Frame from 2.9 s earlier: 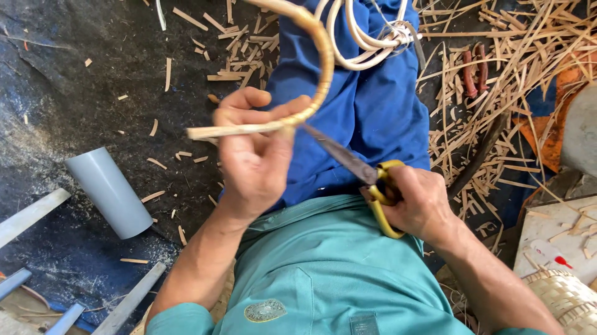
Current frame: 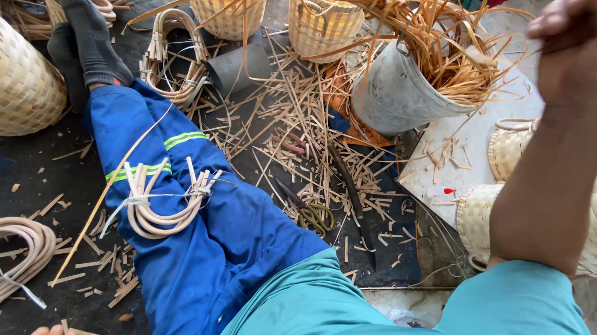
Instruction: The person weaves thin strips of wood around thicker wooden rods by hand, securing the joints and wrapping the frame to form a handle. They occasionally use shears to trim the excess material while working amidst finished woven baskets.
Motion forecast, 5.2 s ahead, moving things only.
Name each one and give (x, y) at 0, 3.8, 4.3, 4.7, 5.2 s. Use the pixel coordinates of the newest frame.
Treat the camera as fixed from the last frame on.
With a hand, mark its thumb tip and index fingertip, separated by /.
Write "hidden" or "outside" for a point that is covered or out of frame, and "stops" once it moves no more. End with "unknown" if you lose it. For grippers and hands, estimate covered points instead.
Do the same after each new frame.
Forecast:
right hand: (551, 14)/(549, 18) (464, 254)/(485, 271) (455, 258)/(459, 263) (475, 279)/(478, 281) (372, 185)/(385, 175)

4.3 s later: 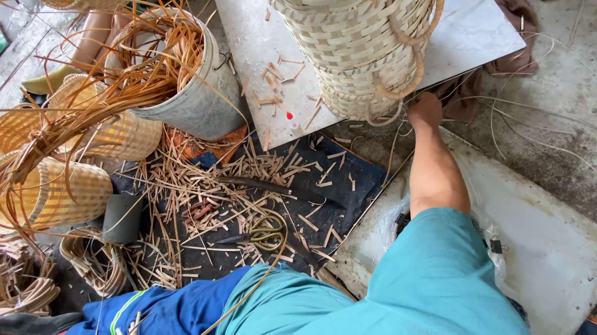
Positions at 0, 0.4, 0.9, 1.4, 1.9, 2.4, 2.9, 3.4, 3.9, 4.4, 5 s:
bundle of orange strips: (107, 102) (107, 102) (107, 102) (107, 102) (107, 102) (107, 102) (107, 102) (107, 102) (107, 102) (64, 99) (76, 91)
thin rattan strip: hidden hidden outside outside outside outside outside (268, 112) hidden hidden hidden
right hand: (407, 101)/(418, 98) (437, 98)/(442, 96) (221, 210)/(223, 187) outside (181, 247)/(180, 242) (144, 322)/(138, 323) (171, 234)/(169, 229) (301, 160)/(305, 165) (190, 150)/(201, 147) (83, 116)/(58, 98) (71, 188)/(61, 182)

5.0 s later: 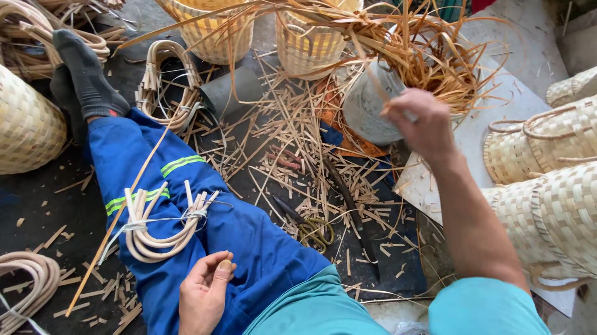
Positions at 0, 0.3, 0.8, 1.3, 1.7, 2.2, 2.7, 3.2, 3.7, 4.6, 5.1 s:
bundle of orange strips: (392, 42) (392, 42) (392, 42) (392, 42) (392, 42) (392, 42) (392, 42) (392, 42) (392, 42) (392, 42) (403, 67)
thin rattan strip: (371, 79) (372, 137) (192, 212) (286, 164) hidden hidden hidden hidden hidden hidden hidden
thin rattan strip: hidden hidden hidden hidden hidden hidden (470, 98) (400, 130) (390, 156) (333, 116) (308, 132)
left hand: (228, 263)/(228, 254) (265, 242)/(258, 214) (47, 265)/(66, 257) (268, 200)/(256, 185) (247, 234)/(243, 225) (248, 238)/(246, 230) (243, 239)/(242, 230) (265, 239)/(264, 209) (316, 196)/(317, 180) (233, 217)/(243, 201) (177, 232)/(199, 221)
right hand: (382, 114)/(388, 107) (310, 193)/(315, 186) (302, 194)/(299, 187) (366, 139)/(369, 134) (409, 46)/(411, 37) (414, 53)/(419, 46) (482, 107)/(489, 111) (347, 158)/(346, 157) (330, 204)/(334, 195) (498, 19)/(489, 38) (462, 51)/(468, 37)

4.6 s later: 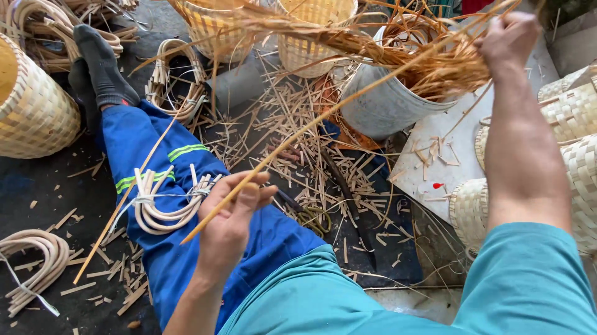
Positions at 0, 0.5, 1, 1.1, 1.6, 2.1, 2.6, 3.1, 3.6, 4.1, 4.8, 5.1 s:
bundle of orange strips: (406, 58) (414, 51) (422, 48) (416, 50) (406, 50) (415, 47) (438, 40) (438, 40) (438, 40) (405, 60) (412, 61) (419, 90)
thin rattan strip: (340, 104) (318, 115) (272, 134) (271, 154) (341, 125) (415, 95) (493, 62) (472, 92) (401, 117) (408, 128) (405, 118) (483, 146)
left hand: (250, 185)/(258, 175) (196, 202)/(216, 195) (183, 217)/(191, 211) (177, 217)/(186, 213) (148, 244)/(154, 240) (163, 217)/(169, 212) (191, 211)/(196, 206) (332, 166)/(334, 163) (393, 145)/(395, 150) (400, 162)/(398, 164) (383, 170)/(377, 178) (336, 138)/(340, 154)
right hand: (496, 19)/(487, 36) (462, 47)/(468, 34) (495, 67)/(499, 65) (507, 40)/(506, 46) (467, 29)/(487, 21) unknown

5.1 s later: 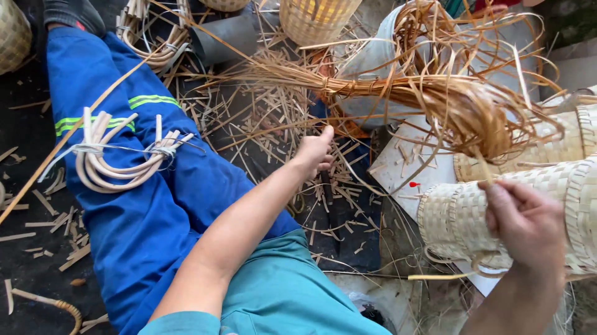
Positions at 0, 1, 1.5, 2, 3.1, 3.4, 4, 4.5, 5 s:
bundle of orange strips: (438, 98) (433, 98) (428, 85) (235, 75) stops
thin rattan strip: (485, 169) (508, 211) hidden hidden (420, 288) (233, 139) (220, 214) (241, 223) (266, 214)
left hand: (333, 128)/(333, 144) (377, 92)/(379, 107) (375, 60)/(387, 66) (391, 136)/(383, 155) (297, 261)/(308, 235) (165, 261)/(220, 227) (30, 217)/(36, 212) (146, 209)/(133, 201) (154, 210)/(141, 196)
right hand: (492, 188)/(481, 185) (525, 260)/(513, 251) unknown

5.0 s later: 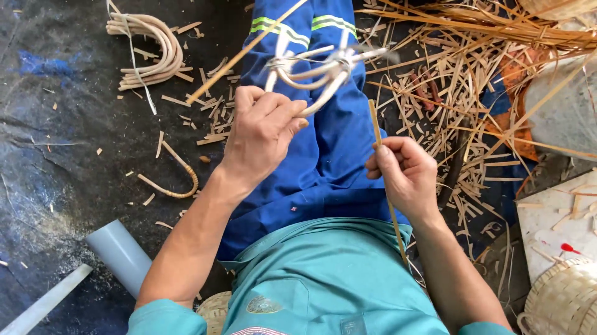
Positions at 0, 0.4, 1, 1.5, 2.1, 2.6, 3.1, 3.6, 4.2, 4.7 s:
tied bundle of bent rods: (310, 73) (302, 119) (292, 113) (285, 104) (273, 87) stops
bare U-shaped rod: hidden hidden (260, 162) (247, 162) (239, 169) (252, 178) (260, 207) (269, 207) (306, 191) (313, 203)
thin rattan strip: (387, 186) (386, 195) (376, 198) (374, 188) (370, 173) (308, 192) (366, 149) (378, 117) (374, 152) (354, 199)
left hand: (303, 124)/(304, 106) (279, 173)/(275, 158) (255, 138)/(249, 127) (244, 129)/(244, 122) (238, 169)/(239, 155) (254, 167)/(259, 158) (270, 172)/(258, 151) (293, 176)/(286, 153) (318, 194)/(318, 181) (325, 210)/(328, 182)
right hand: (379, 151)/(373, 149) (345, 131)/(341, 120) (311, 150)/(310, 145) (293, 158)/(290, 152) (352, 116)/(344, 111) (328, 186)/(327, 188) (373, 149)/(366, 157) (395, 127)/(389, 121) (393, 171)/(386, 159) (385, 210)/(375, 196)

